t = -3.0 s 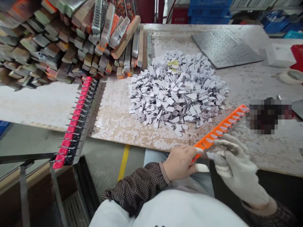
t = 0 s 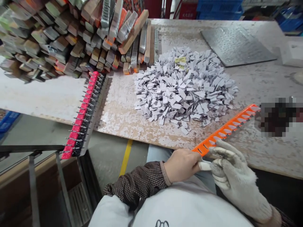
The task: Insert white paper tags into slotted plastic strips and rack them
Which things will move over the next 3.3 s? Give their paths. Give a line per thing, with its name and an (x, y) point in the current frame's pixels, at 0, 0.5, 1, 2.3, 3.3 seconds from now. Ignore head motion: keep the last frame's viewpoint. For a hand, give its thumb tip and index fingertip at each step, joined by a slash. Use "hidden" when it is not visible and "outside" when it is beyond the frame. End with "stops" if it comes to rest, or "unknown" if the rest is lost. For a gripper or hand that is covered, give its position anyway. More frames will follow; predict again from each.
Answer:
orange slotted strip: (224, 131) (224, 130) (221, 127) (232, 129) (227, 125)
small bunch of white paper tags: (203, 160) (206, 158) hidden (210, 159) hidden
left hand: (204, 168)/(196, 167) (207, 165)/(200, 159) (206, 166)/(193, 153) (218, 169)/(196, 168) (209, 158)/(197, 144)

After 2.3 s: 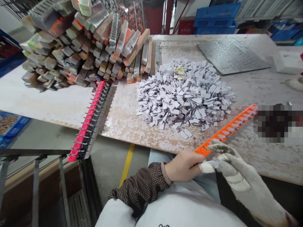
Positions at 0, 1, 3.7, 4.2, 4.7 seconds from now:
orange slotted strip: (224, 131) (225, 129) (101, 113) stops
gray slotted strip: hidden hidden (142, 51) (151, 54) (205, 152)
left hand: (217, 172)/(195, 171) (210, 163)/(198, 149) (153, 66)/(147, 64) (141, 63)/(144, 67) (168, 162)/(171, 164)
right hand: (221, 162)/(214, 156) (210, 149)/(212, 149) unknown

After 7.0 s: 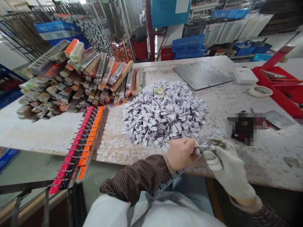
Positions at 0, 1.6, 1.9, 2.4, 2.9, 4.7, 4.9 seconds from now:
gray slotted strip: (190, 163) (195, 153) (194, 157) (195, 159) (195, 158) (194, 152) (199, 150)
small bunch of white paper tags: (200, 149) hidden hidden hidden hidden (205, 167) (211, 160)
left hand: (194, 150)/(194, 150) (207, 168)/(199, 161) (198, 165)/(196, 151) (199, 165)/(197, 153) (201, 159)/(196, 148) (222, 178)/(201, 177) (218, 173)/(202, 168)
right hand: (205, 152)/(204, 150) (218, 149)/(215, 149) (219, 137)/(220, 138) (218, 137)/(217, 137) (227, 138)/(227, 137) (212, 172)/(209, 165) (218, 157)/(215, 157)

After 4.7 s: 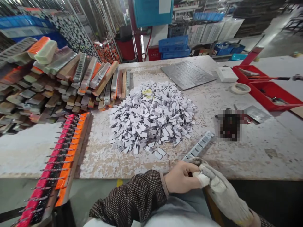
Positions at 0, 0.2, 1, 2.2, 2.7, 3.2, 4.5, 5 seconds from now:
gray slotted strip: (187, 158) (191, 153) (188, 158) (191, 162) (187, 159) (185, 162) (167, 173) (167, 173)
small bunch of white paper tags: (199, 174) (204, 163) hidden (200, 167) (204, 172) hidden (184, 158) (196, 189)
left hand: (217, 186)/(196, 185) (212, 177)/(197, 173) (194, 167)/(189, 156) (208, 177)/(187, 176) (212, 183)/(191, 183) (188, 170)/(182, 162) (183, 161)/(176, 159) (208, 209)/(182, 203)
right hand: (206, 176)/(202, 168) (210, 159)/(208, 159) (209, 141)/(211, 141) unknown

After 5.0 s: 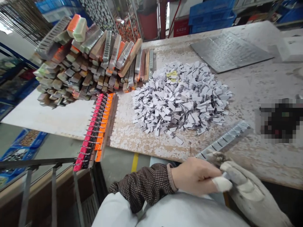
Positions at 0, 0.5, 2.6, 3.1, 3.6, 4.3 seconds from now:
gray slotted strip: (204, 154) (204, 154) (196, 151) (197, 150) (194, 150) (197, 152)
small bunch of white paper tags: (225, 176) hidden (204, 151) (212, 160) (219, 162) hidden
left hand: (240, 196)/(205, 184) (225, 177)/(200, 174) (208, 157)/(202, 152) (221, 168)/(198, 168) (221, 162)/(198, 165) (167, 135)/(168, 133)

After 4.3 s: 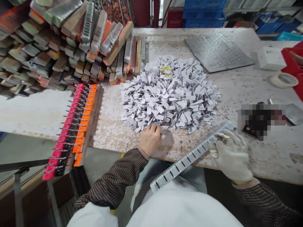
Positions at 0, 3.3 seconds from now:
left hand: (158, 134)/(159, 132) (189, 170)/(188, 154)

